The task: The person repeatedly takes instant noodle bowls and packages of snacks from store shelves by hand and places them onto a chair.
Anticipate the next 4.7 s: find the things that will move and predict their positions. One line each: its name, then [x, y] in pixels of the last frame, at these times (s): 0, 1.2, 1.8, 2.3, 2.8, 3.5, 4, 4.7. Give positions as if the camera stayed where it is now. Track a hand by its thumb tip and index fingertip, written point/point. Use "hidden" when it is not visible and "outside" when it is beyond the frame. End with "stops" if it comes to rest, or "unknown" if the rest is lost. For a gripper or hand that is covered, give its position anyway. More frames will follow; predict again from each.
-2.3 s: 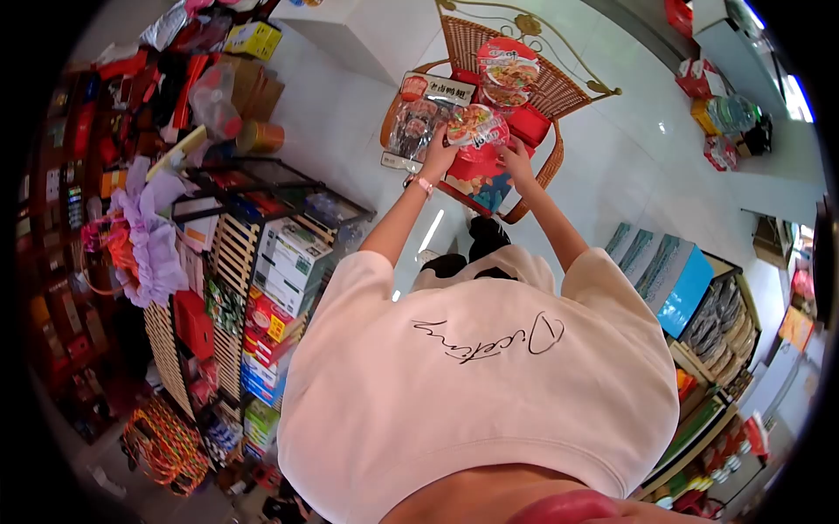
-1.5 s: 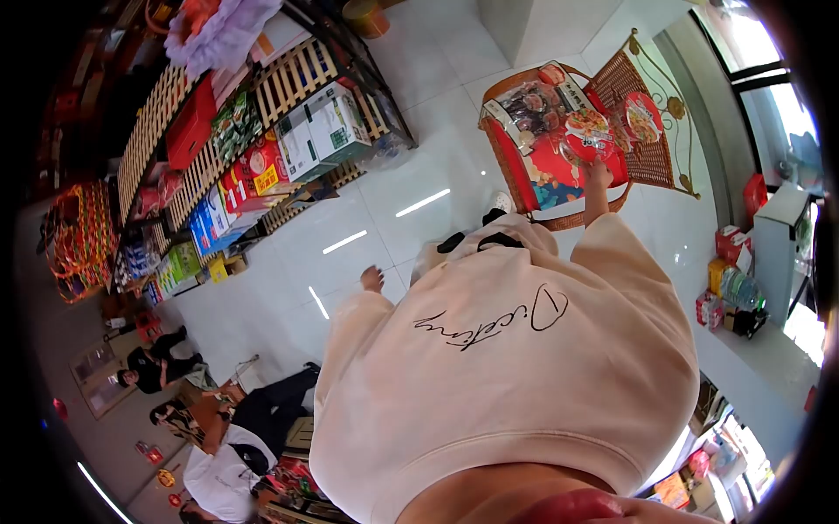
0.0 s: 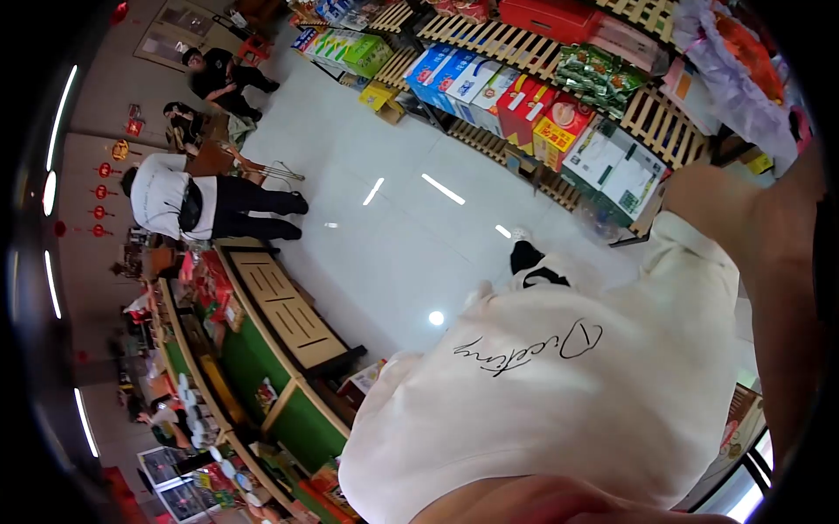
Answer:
red instant noodle bowl: hidden outside outside outside outside outside [358, 45] [358, 130]
left hand: [458, 315]/[459, 313] [371, 202]/[376, 205] [353, 188]/[357, 191] [355, 139]/[359, 143] outside [374, 6]/[380, 8] [372, 31]/[378, 36] [368, 120]/[376, 116]

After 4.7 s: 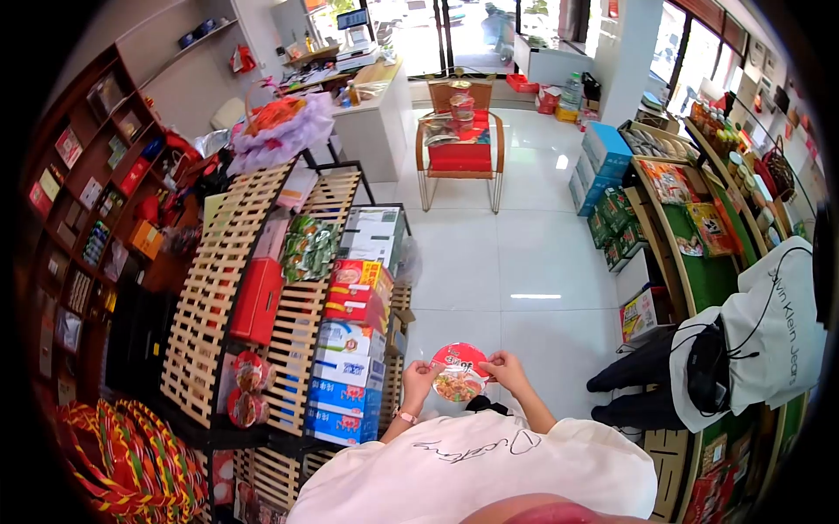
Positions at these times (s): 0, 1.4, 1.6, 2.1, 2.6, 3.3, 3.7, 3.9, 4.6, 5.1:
red instant noodle bowl: [459, 372] [476, 185] [483, 176] [494, 130] [491, 123] [479, 122] stops
left hand: [443, 366]/[433, 367] [460, 180]/[457, 183] [466, 169]/[465, 172] [480, 125]/[480, 129] [477, 120]/[478, 122] [466, 121]/[468, 123] [462, 141]/[463, 143] [482, 170]/[481, 173] [515, 184]/[513, 194] [576, 210]/[579, 239]
right hand: [482, 363]/[488, 363] [493, 187]/[496, 190] [500, 179]/[502, 183] [510, 131]/[511, 134] [504, 123]/[505, 125] [489, 120]/[489, 120] [491, 114]/[492, 117] [497, 116]/[497, 119] [504, 147]/[506, 147] [500, 182]/[500, 185]

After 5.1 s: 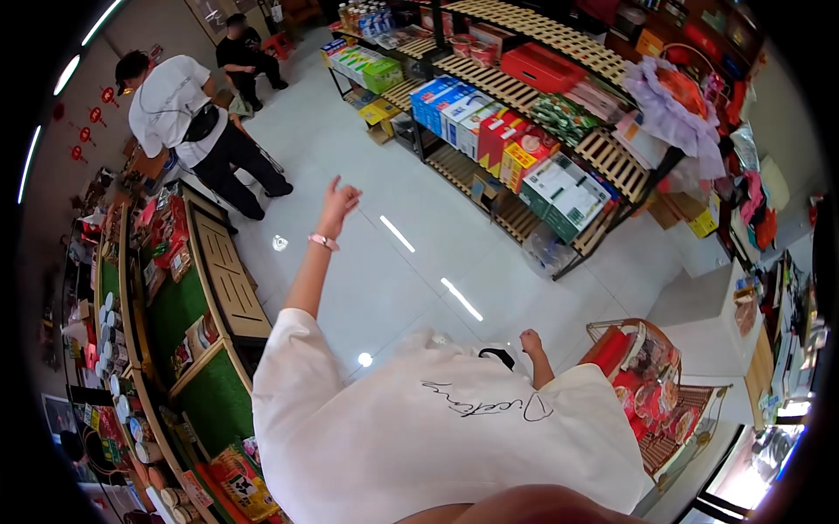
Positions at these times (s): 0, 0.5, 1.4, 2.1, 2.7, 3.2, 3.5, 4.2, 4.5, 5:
red instant noodle bowl: [484, 52] [484, 52] [484, 52] [484, 52] [484, 52] [481, 54] [480, 53] [419, 76] [421, 85] [403, 126]
left hand: [353, 191]/[340, 179] [299, 69]/[277, 66] [342, 210]/[346, 213] [314, 39]/[315, 38] [372, 1]/outside [421, 37]/[424, 34] [442, 55]/[445, 58] [425, 70]/[425, 73] [432, 81]/[432, 83] [418, 118]/[418, 120]
right hand: [521, 334]/[519, 336] [515, 318]/[514, 321] [468, 204]/[470, 206] [399, 120]/[399, 123] [461, 101]/[460, 105] [488, 52]/[497, 60] [489, 52]/[493, 56] [419, 76]/[421, 82] [415, 86]/[416, 92] [387, 138]/[388, 147]

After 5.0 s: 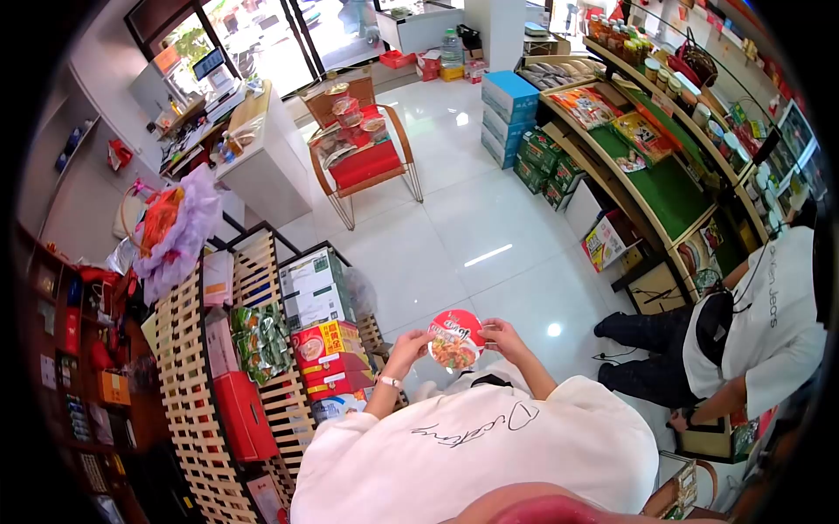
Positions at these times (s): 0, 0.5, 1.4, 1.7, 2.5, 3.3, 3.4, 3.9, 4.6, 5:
red instant noodle bowl: [455, 339] [459, 283] [364, 134] [365, 138] [365, 107] [368, 115] stops
left hand: [433, 334]/[433, 339] [440, 277]/[438, 283] [351, 137]/[350, 141] [349, 140]/[350, 144] [355, 105]/[355, 110] [413, 222]/[417, 226] [445, 235]/[449, 238] [495, 223]/[498, 225] [489, 304]/[491, 303] [491, 330]/[494, 329]
right hand: [481, 331]/[482, 325] [480, 278]/[484, 277] [382, 122]/[383, 123] [380, 126]/[381, 126] [373, 99]/[377, 100] [380, 130]/[386, 137] [369, 137]/[373, 144] [359, 189]/[363, 191] [281, 243]/[284, 243] [307, 310]/[308, 306]

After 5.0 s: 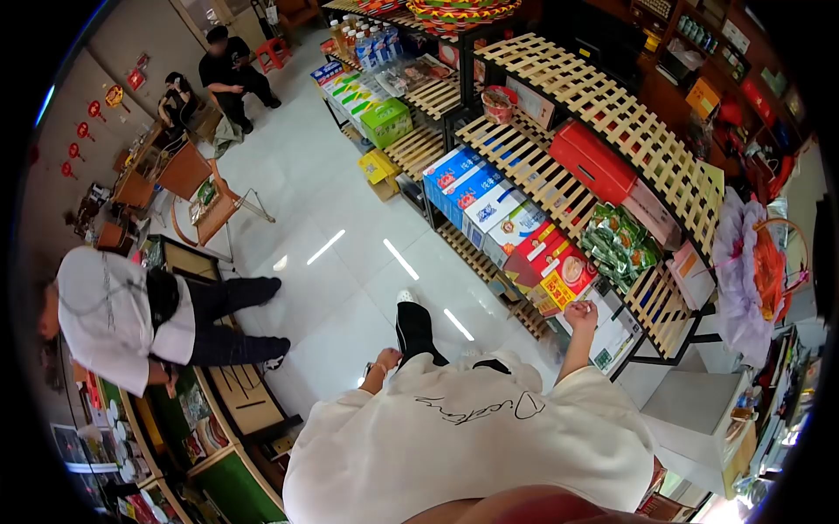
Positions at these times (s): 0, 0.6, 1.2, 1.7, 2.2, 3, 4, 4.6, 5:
red instant noodle bowl: [499, 102] [499, 102] [499, 102] [499, 102] [495, 109] [419, 169] [390, 335] [478, 441] [526, 459]
left hand: [403, 355]/[401, 357] [353, 267]/[353, 271] [354, 249]/[354, 248] [402, 141]/[407, 145] [462, 110]/[465, 113] [425, 155]/[429, 157] [405, 315]/[415, 316] [499, 431]/[508, 428] [546, 450]/[556, 444]
right hand: [590, 302]/[589, 306] [461, 170]/[455, 175] [493, 195]/[489, 199] [498, 111]/[496, 113] [499, 113]/[503, 118] [409, 176]/[410, 181] [365, 337]/[362, 345] [452, 447]/[447, 452] [505, 473]/[499, 476]

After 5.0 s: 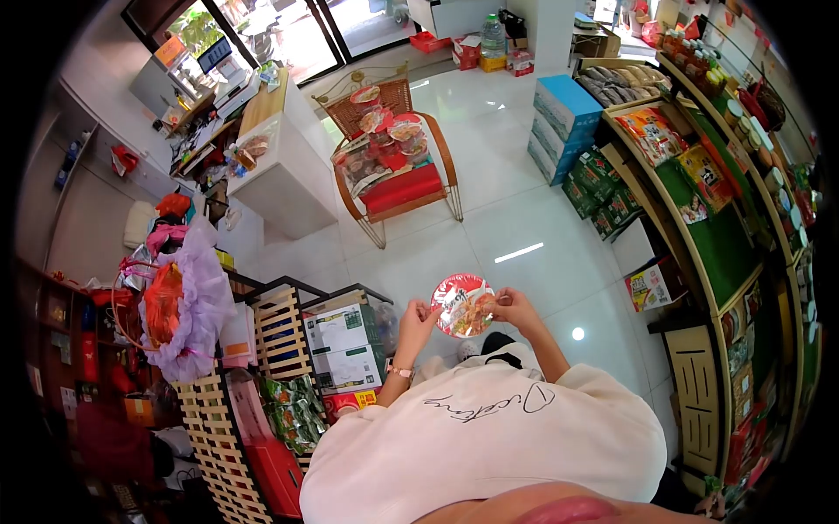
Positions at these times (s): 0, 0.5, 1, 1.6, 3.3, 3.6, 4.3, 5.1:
red instant noodle bowl: [463, 304] [445, 226] [446, 138] [430, 93] [398, 105] [398, 105] [398, 105] hidden
left hand: [440, 312]/[429, 311] [424, 233]/[417, 237] [427, 141]/[420, 144] [413, 96]/[410, 98] [442, 167]/[445, 174] [536, 220]/[531, 227] [641, 283]/[623, 293] [646, 448]/[652, 459]
right hand: [489, 306]/[495, 302] [468, 221]/[473, 219] [466, 136]/[471, 136] [446, 88]/[449, 88] [454, 134]/[453, 135] [454, 148]/[455, 151] [473, 188]/[474, 188] [443, 327]/[443, 326]

